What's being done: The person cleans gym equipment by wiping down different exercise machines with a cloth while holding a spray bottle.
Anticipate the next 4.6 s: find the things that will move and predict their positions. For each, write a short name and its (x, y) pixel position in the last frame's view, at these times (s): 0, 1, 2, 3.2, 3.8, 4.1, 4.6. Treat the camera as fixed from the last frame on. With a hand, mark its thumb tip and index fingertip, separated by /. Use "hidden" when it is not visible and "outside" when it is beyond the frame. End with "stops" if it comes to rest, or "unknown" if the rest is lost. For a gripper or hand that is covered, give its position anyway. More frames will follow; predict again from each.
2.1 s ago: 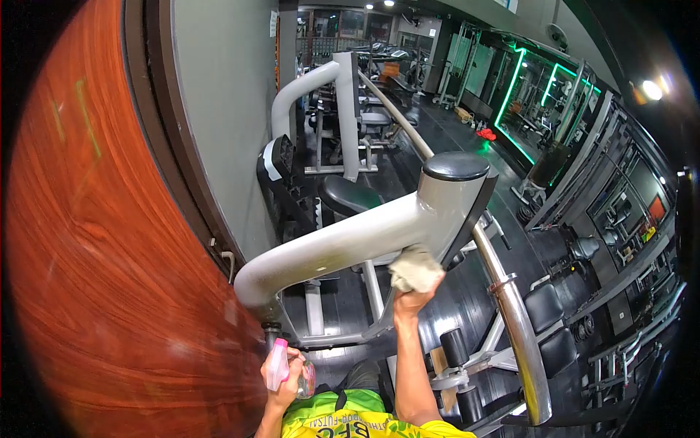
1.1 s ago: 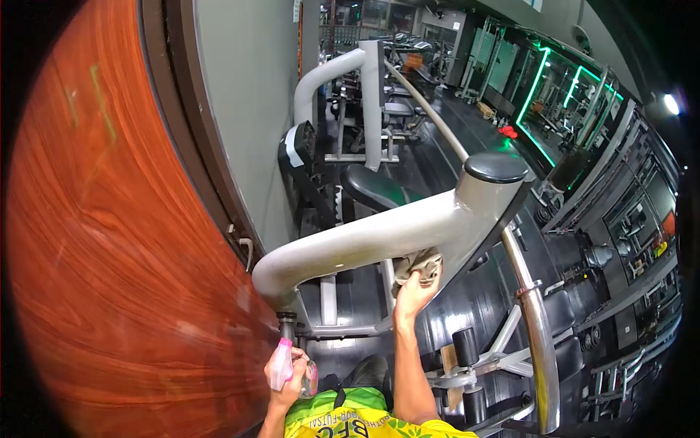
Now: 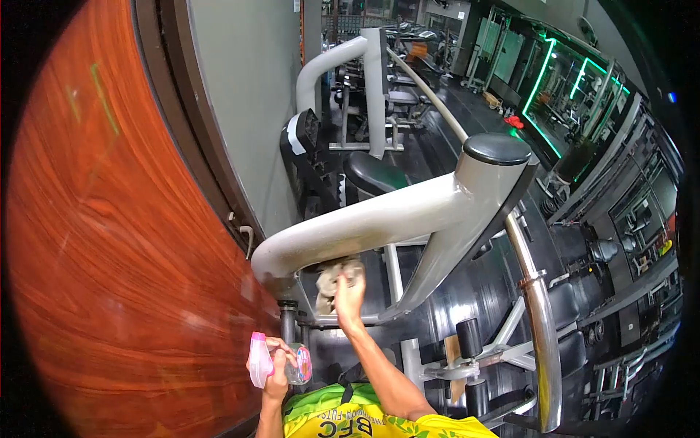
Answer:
beige cleaning cloth: (337, 281) (403, 240) (446, 188) (346, 201) (270, 237) (262, 253) (266, 285)
spray bottle with pink nozzle: (277, 361) (280, 360) (281, 360) (262, 361) (245, 360) (242, 365) (252, 373)
left hand: (281, 350)/(277, 344) (288, 347)/(282, 341) (292, 350)/(288, 344) (269, 347)/(265, 345) (250, 346)/(246, 346) (246, 351)/(242, 350) (256, 360)/(253, 359)
right hand: (342, 274)/(352, 261) (386, 243)/(406, 231) (419, 208)/(440, 196) (368, 226)/(355, 191) (257, 243)/(249, 234) (242, 271)/(243, 264) (261, 297)/(260, 292)

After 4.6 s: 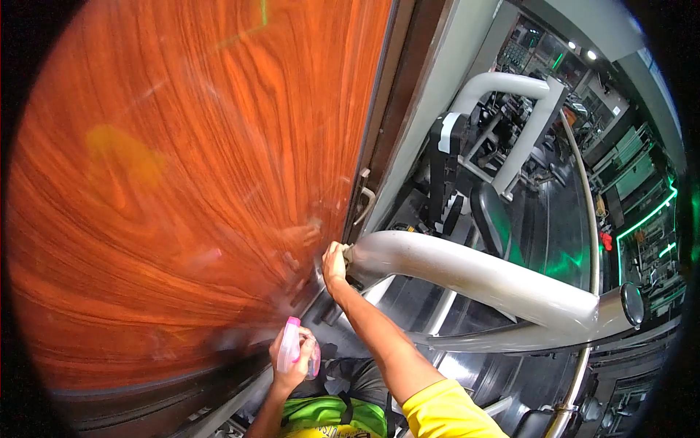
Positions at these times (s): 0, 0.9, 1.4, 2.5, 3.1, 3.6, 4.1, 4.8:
beige cleaning cloth: (346, 254) (337, 321) (348, 289) (359, 333) (485, 307) (480, 308) (474, 317) (470, 319)
spray bottle with pink nozzle: (296, 349) (302, 346) (304, 350) (329, 351) (330, 345) (329, 342) stops
left hand: (311, 339)/(307, 336) (317, 338)/(313, 335) (317, 341)/(315, 340) (348, 345)/(346, 341) (350, 341)/(347, 337) stops
right hand: (334, 262)/(335, 256) (340, 340)/(334, 318) (355, 303)/(353, 284) (368, 346)/(365, 326) (474, 313)/(493, 304) (475, 310)/(491, 301) (473, 319)/(476, 310) (466, 319)/(475, 315)

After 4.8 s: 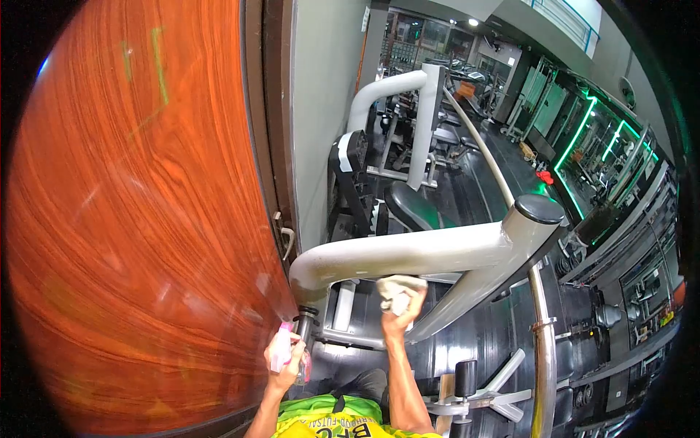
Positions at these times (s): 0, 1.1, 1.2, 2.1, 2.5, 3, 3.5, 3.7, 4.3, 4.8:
beige cleaning cloth: (400, 292) (453, 289) (448, 290) (440, 290) (342, 296) (369, 287) (394, 287) (349, 293) (434, 252) (393, 251)
spray bottle with pink nozzle: (287, 351) (275, 354) (275, 354) (296, 356) (301, 352) (291, 366) (300, 381) stops
left hand: (302, 344)/(298, 341) (288, 343)/(285, 342) (289, 343)/(285, 341) (310, 347)/(305, 343) (315, 341)/(309, 338) (301, 352)/(297, 350) (311, 368)/(306, 367) stops
right hand: (395, 294)/(404, 288) (458, 286)/(463, 278) (453, 286)/(463, 279) (436, 290)/(439, 281) (354, 292)/(359, 280) (366, 289)/(382, 279) (387, 286)/(397, 278) (350, 294)/(353, 286) (430, 269)/(435, 255) (391, 267)/(387, 250)

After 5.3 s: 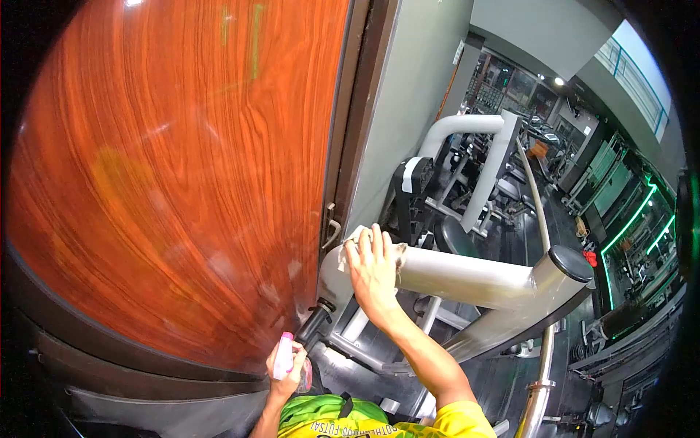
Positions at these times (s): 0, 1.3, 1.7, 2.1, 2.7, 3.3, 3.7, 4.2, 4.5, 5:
beige cleaning cloth: (370, 247) (440, 286) (335, 270) (320, 308) (413, 300) (338, 299) (320, 308) (357, 251) (324, 275) (299, 304)
spray bottle with pink nozzle: (290, 361) (296, 362) (289, 367) (281, 376) (292, 370) (275, 374) (274, 379) (277, 377) (276, 376) (271, 381)
left hand: (304, 353)/(300, 350) (311, 355)/(307, 351) (303, 358)/(300, 355) (293, 365)/(291, 361) (307, 362)/(303, 358) (286, 364)/(283, 362) (286, 370)/(283, 368) (289, 367)/(285, 364) (286, 367)/(284, 364) (281, 370)/(278, 369)
right hand: (354, 258)/(355, 240) (430, 289)/(443, 277) (339, 290)/(334, 275) (326, 319)/(318, 310) (407, 302)/(431, 291) (333, 308)/(333, 300) (324, 321)/(322, 306) (348, 276)/(344, 259) (322, 296)/(315, 278) (317, 309)/(304, 296)

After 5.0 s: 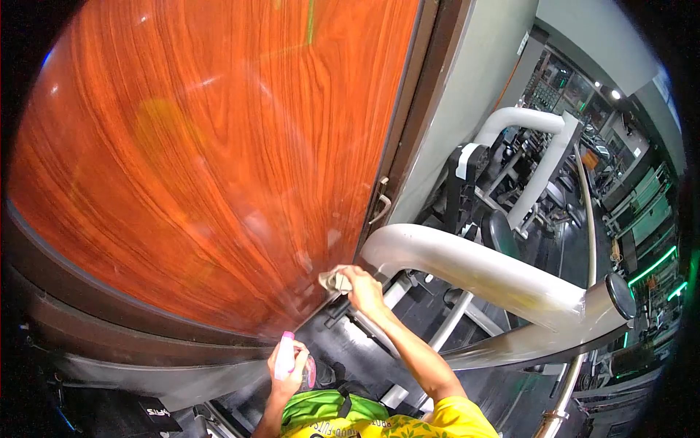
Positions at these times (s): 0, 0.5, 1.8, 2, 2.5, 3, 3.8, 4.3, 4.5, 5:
beige cleaning cloth: (336, 281) (422, 233) (409, 244) (461, 253) (532, 272) (574, 333) (530, 318) (563, 356) (519, 327) (497, 331)
spray bottle with pink nozzle: (292, 361) (310, 353) (331, 355) (340, 357) (333, 357) (348, 356) (378, 368) (366, 366) (366, 365) (349, 361)
left hand: (305, 352)/(302, 349) (323, 345)/(322, 343) (347, 351)/(344, 346) (359, 355)/(357, 348) (352, 353)/(350, 346) (367, 353)/(368, 347) (399, 376)/(399, 371) (387, 374)/(387, 368) (387, 373)/(387, 367) (372, 367)/(371, 361)
right hand: (354, 289)/(342, 273) (417, 240)/(408, 224) (397, 275)/(400, 256) (460, 278)/(465, 261) (514, 287)/(521, 269) (560, 336)/(570, 344) (515, 315)/(532, 307) (544, 359)/(555, 357) (503, 329)/(517, 324) (517, 334)/(515, 329)

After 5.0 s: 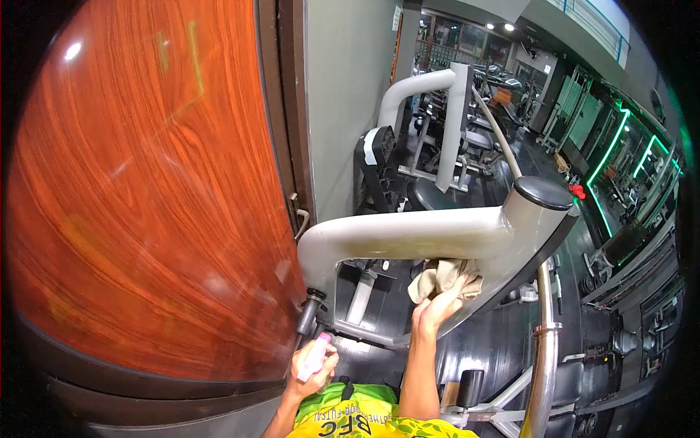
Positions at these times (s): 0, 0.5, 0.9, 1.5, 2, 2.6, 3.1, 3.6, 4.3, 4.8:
beige cleaning cloth: (444, 281) (418, 272) (341, 278) (346, 278) (340, 294) (339, 284) (416, 282) (474, 293) (523, 281) (498, 288)
spray bottle with pink nozzle: (314, 359) (309, 360) (304, 364) (312, 364) (305, 369) (301, 368) (332, 365) (352, 366) (370, 366) (380, 365)
left hand: (336, 357)/(333, 353) (330, 357)/(327, 353) (325, 359)/(322, 355) (334, 360)/(330, 354) (324, 365)/(321, 360) (323, 364)/(319, 360) (356, 362)/(353, 357) (375, 366)/(372, 360) (395, 367)/(392, 359) (405, 367)/(404, 360)
right hand: (463, 276)/(463, 272) (408, 274)/(426, 271) (331, 290)/(334, 275) (343, 285)/(352, 270) (334, 304)/(334, 291) (338, 286)/(344, 275) (423, 286)/(437, 271) (480, 299)/(490, 291) (497, 292)/(528, 281) (474, 290)/(499, 271)

